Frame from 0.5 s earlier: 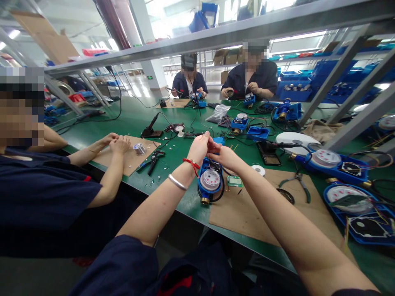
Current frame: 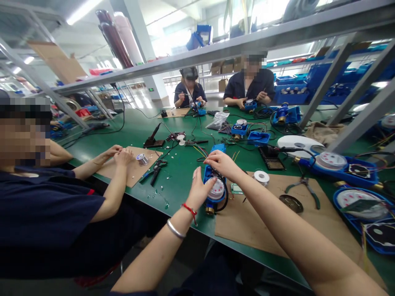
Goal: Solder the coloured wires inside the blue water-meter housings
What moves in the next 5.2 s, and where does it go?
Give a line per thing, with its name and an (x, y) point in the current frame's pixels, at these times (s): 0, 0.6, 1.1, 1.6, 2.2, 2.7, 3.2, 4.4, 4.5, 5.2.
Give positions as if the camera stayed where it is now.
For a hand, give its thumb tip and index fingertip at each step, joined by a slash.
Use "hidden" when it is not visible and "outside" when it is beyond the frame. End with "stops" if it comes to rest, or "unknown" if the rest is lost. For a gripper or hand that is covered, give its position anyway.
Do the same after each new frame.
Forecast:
blue water meter: (215, 189) (207, 187) (219, 184) stops
round metal flux tin: (291, 203) (291, 203) (291, 203) (291, 203) (288, 198) (239, 185) (253, 179) (269, 185) (266, 182) (250, 176)
bunch of thin coloured wires: (201, 154) (201, 155) (207, 156) (223, 159) (225, 170) (231, 181) (227, 175) (199, 166) stops
left hand: (216, 177)/(202, 165) (209, 177)/(207, 167) (215, 170)/(218, 168) (222, 164)/(225, 164) (224, 172)/(224, 172) (228, 184)/(229, 187) (224, 177)/(223, 180) (242, 173)/(244, 176) (242, 173)/(244, 174) (242, 176)/(245, 180)
right hand: (206, 161)/(203, 164) (202, 154)/(199, 158) (209, 154)/(205, 159) (255, 184)/(264, 167) (279, 203)/(299, 183) (240, 193)/(243, 167) (251, 187)/(258, 162) (266, 194)/(276, 169) (264, 191)/(273, 166) (257, 183)/(251, 161)

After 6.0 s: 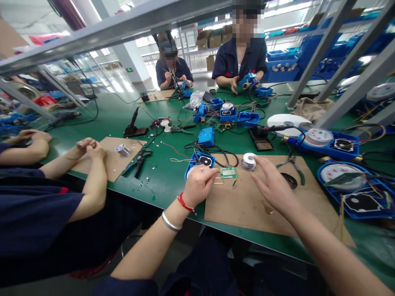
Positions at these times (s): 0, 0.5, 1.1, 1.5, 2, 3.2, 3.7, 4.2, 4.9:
blue water meter: (199, 167) (185, 174) (179, 182) (183, 183) stops
black cable with coloured wire ends: (207, 164) (173, 159) (163, 167) (164, 170) (167, 170) (164, 169) (165, 168) (164, 169) (171, 168)
bunch of thin coloured wires: (180, 159) (182, 149) (183, 161) (185, 159) (198, 196) (191, 157) stops
left hand: (216, 175)/(221, 172) (183, 182)/(189, 184) (166, 186)/(171, 183) (163, 180)/(168, 178) stops
right hand: (253, 174)/(251, 157) (195, 153)/(185, 149) (183, 165)/(186, 172) (184, 165)/(185, 171) (197, 196)/(185, 191) (187, 175)/(181, 175) (182, 169)/(181, 170) (185, 169)/(185, 170) (194, 177)/(187, 173)

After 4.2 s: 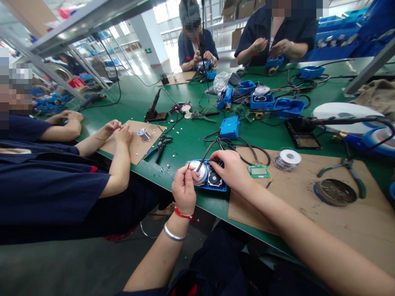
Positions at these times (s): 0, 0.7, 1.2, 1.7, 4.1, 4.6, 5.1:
right hand: (211, 162)/(211, 162) (224, 172)/(215, 167) (334, 134)/(343, 129) (299, 139)/(304, 133) unknown

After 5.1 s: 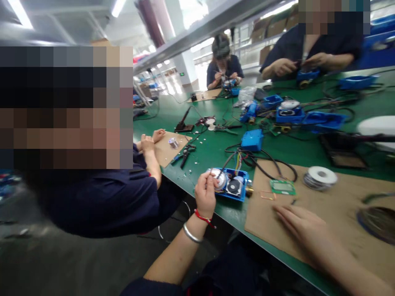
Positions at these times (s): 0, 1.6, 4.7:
black soldering iron: (370, 138) outside outside
right hand: (284, 221)/(269, 209) outside outside

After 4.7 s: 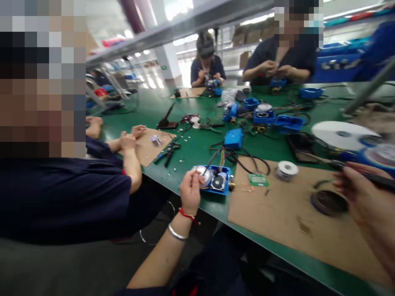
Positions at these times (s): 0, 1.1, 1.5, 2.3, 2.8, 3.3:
black soldering iron: (361, 173) (337, 220) (331, 218) (287, 157) (289, 157) (298, 155)
left hand: (198, 176)/(202, 176) (200, 174)/(202, 173) (200, 174)/(203, 173) (201, 167)/(198, 166) (205, 167)/(204, 168) (200, 168)/(196, 163)
right hand: (351, 166)/(352, 162) (299, 214)/(301, 215) (302, 212)/(303, 213) (265, 151)/(262, 155) (266, 151)/(264, 153) (275, 148)/(272, 150)

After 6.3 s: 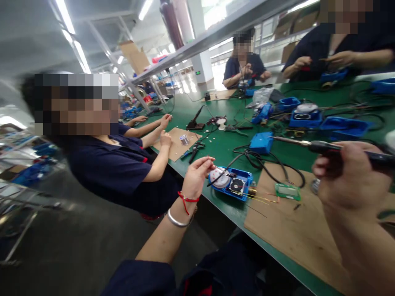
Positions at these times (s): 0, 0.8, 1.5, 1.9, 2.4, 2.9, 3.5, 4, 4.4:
black soldering iron: (346, 153) (363, 161) (358, 170) (343, 175) (334, 177) (331, 176) (323, 176) (313, 180) (305, 182)
black cable with coloured wire ends: (217, 177) (229, 174) (231, 172) stops
left hand: (213, 162)/(214, 161) (219, 179)/(219, 177) (229, 179)/(228, 181) (228, 180)/(229, 177) (229, 182)/(228, 178) (229, 182)/(228, 178) (230, 182)/(230, 183) stops
right hand: (348, 144)/(346, 150) (328, 146)/(324, 151) (325, 157)/(323, 160) (311, 166)/(308, 167) (303, 167)/(299, 169) (300, 168)/(297, 169) (291, 169)/(290, 171) (278, 176)/(278, 174) (272, 179)/(273, 177)

